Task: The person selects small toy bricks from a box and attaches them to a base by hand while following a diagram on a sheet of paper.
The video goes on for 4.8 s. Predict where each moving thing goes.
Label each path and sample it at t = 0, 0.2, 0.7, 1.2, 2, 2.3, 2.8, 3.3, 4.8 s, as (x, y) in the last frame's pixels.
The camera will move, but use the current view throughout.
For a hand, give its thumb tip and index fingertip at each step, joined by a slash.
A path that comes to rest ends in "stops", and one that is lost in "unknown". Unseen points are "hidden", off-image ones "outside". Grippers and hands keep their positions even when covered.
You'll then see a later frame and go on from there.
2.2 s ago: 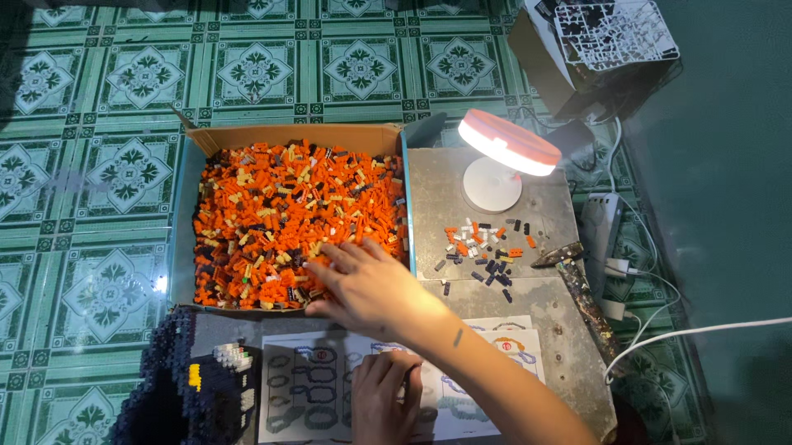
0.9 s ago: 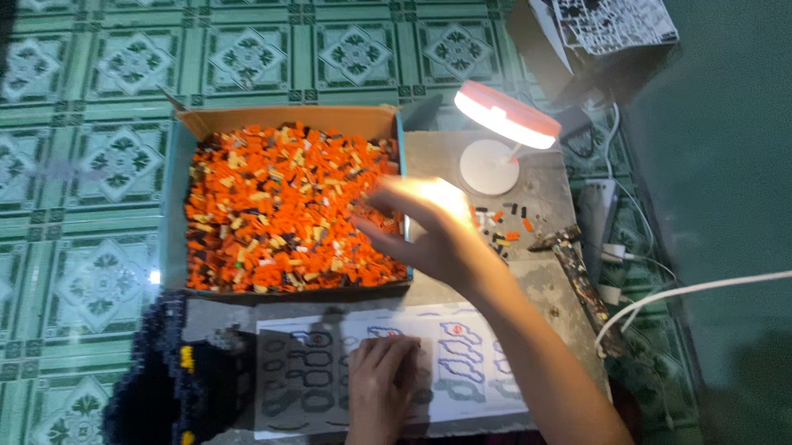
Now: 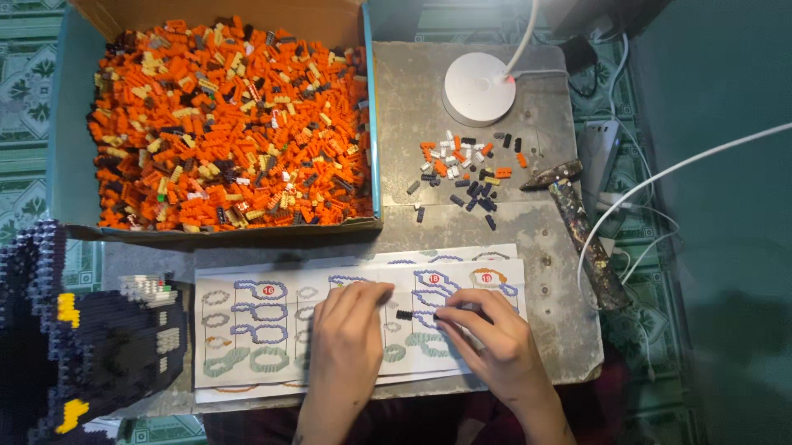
left hand: (376, 310)/(390, 290) (387, 310)/(396, 302) (406, 323)/(403, 316) (403, 323)/(401, 314) (404, 324)/(402, 318) (405, 325)/(401, 320) (404, 327)/(402, 321) (405, 330)/(401, 325) (364, 300)/(371, 289)
right hand: (441, 323)/(440, 311) (441, 326)/(444, 319) (441, 327)/(445, 320) (424, 332)/(425, 324) (423, 330)/(423, 328) (424, 330)/(425, 333) (430, 334)/(433, 336) (423, 332)/(424, 341) (420, 329)/(421, 327)

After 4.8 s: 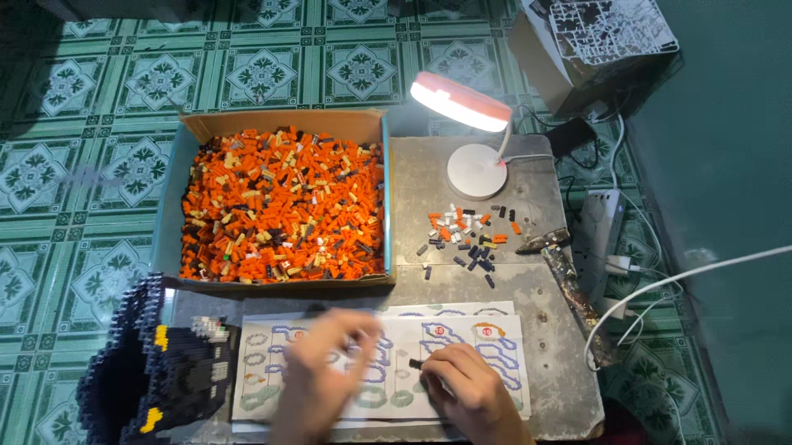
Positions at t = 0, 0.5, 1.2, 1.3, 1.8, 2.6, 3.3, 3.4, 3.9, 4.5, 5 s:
left hand: (376, 340)/(381, 330) (325, 164)/(310, 170) (299, 186)/(332, 159) (307, 189)/(332, 139) (357, 191)/(347, 178) (321, 153)/(339, 166) (319, 160)/(342, 152) (328, 158)/(344, 152) (304, 156)/(297, 104) (377, 177)/(356, 162) (347, 144)/(349, 181)

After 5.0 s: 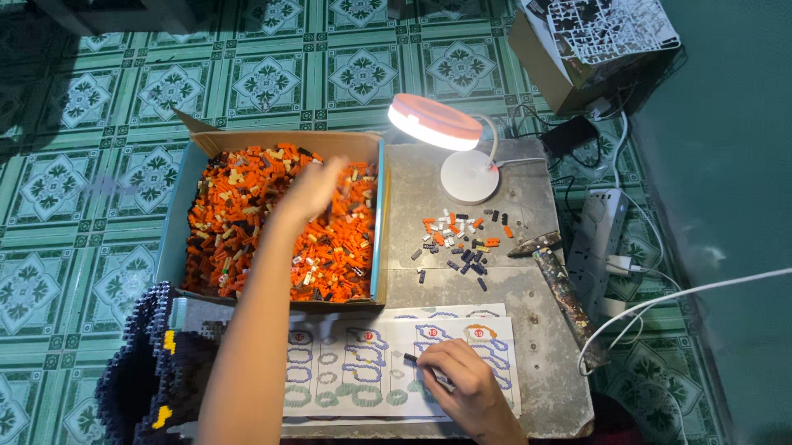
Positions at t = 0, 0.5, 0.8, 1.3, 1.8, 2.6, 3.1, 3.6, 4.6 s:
left hand: (342, 157)/(345, 192) (319, 148)/(345, 172) (322, 150)/(354, 169) (325, 152)/(353, 158) (319, 146)/(351, 153) (306, 165)/(296, 133) (369, 297)/(369, 274) (294, 191)/(308, 189) (388, 383)/(387, 372)

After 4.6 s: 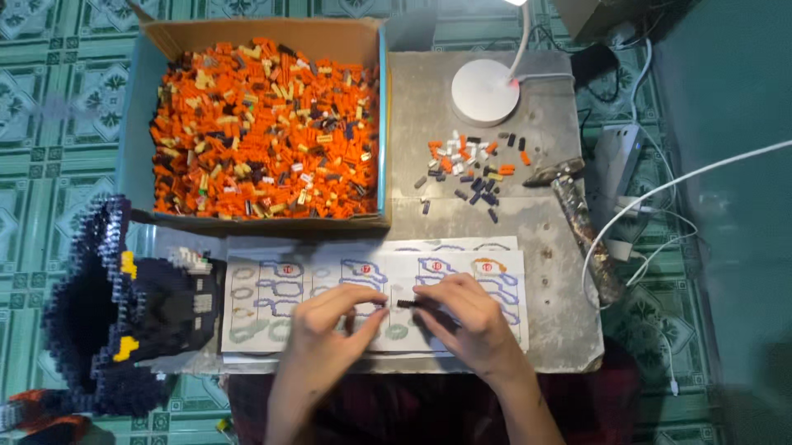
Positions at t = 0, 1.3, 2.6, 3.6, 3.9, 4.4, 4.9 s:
dark toy brick strip: (407, 303) (426, 312) (411, 315) (412, 311) (411, 314) stops
tiny dark toy brick: (385, 304) (420, 314) (451, 302) (460, 304) (459, 306) (454, 310) (455, 311)
left hand: (386, 313)/(385, 301) (411, 326)/(415, 316) (398, 305)/(392, 297) (402, 315)/(407, 305) (401, 314)/(407, 300) (412, 323)/(406, 309) (421, 323)/(408, 307)
right hand: (415, 316)/(417, 289) (428, 317)/(434, 306) (449, 308)/(444, 298) (457, 312)/(459, 304) (456, 317)/(464, 309) (453, 317)/(458, 303) (452, 321)/(451, 311)

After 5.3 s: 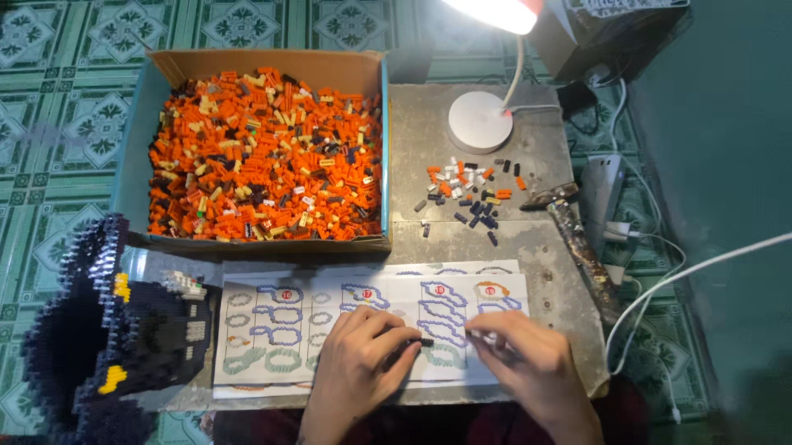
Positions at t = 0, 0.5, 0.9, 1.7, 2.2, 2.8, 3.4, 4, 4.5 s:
dark toy brick strip: (423, 341) (425, 337) (422, 332) (424, 328) (419, 327) (421, 333) (421, 328) stops
left hand: (418, 344)/(417, 335) (416, 338)/(415, 332) (408, 322)/(408, 322) (403, 318)/(403, 316) (399, 319)/(407, 319) (405, 319)/(404, 320) (401, 322)/(405, 313) (403, 319)/(408, 317) (406, 313)/(409, 311)
right hand: (470, 345)/(468, 331) (480, 318)/(481, 305) (476, 317)/(475, 309) (329, 174)/(309, 153) (355, 113)/(327, 97) (334, 198)/(322, 163) (308, 203)/(274, 156) (302, 219)/(276, 214) (306, 239)/(287, 162)

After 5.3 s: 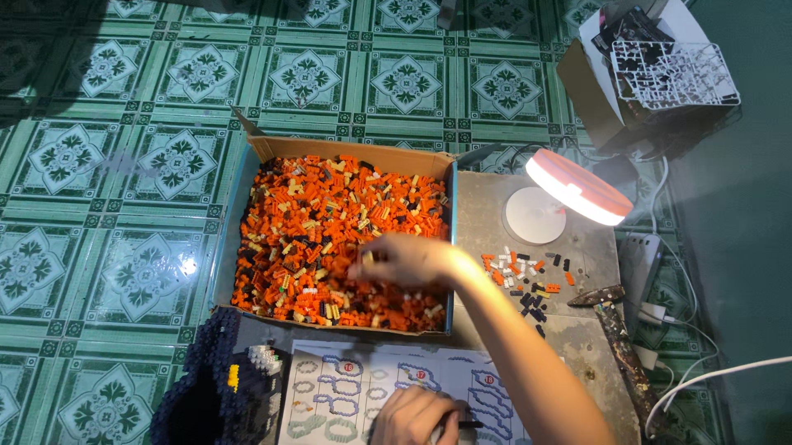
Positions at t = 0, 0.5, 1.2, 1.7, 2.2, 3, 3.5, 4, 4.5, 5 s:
handful of mixed toy bricks: (384, 277) (385, 260) (386, 247) hidden hidden hidden hidden hidden hidden hidden
left hand: (455, 410)/(459, 407) (453, 411)/(455, 415) (453, 410)/(454, 415) (453, 409)/(454, 415) (454, 411)/(457, 409) (454, 411)/(455, 409) (454, 416)/(455, 414) (465, 431)/(463, 422) (462, 427)/(461, 420) (462, 434)/(467, 426)
right hand: (348, 274)/(358, 279) (363, 218)/(354, 263) (376, 198)/(351, 234) (373, 208)/(357, 196) (374, 258)/(362, 254) (371, 276)/(365, 272) (491, 375)/(498, 373) outside/(522, 441) (512, 438)/(518, 431) (515, 438)/(521, 434)

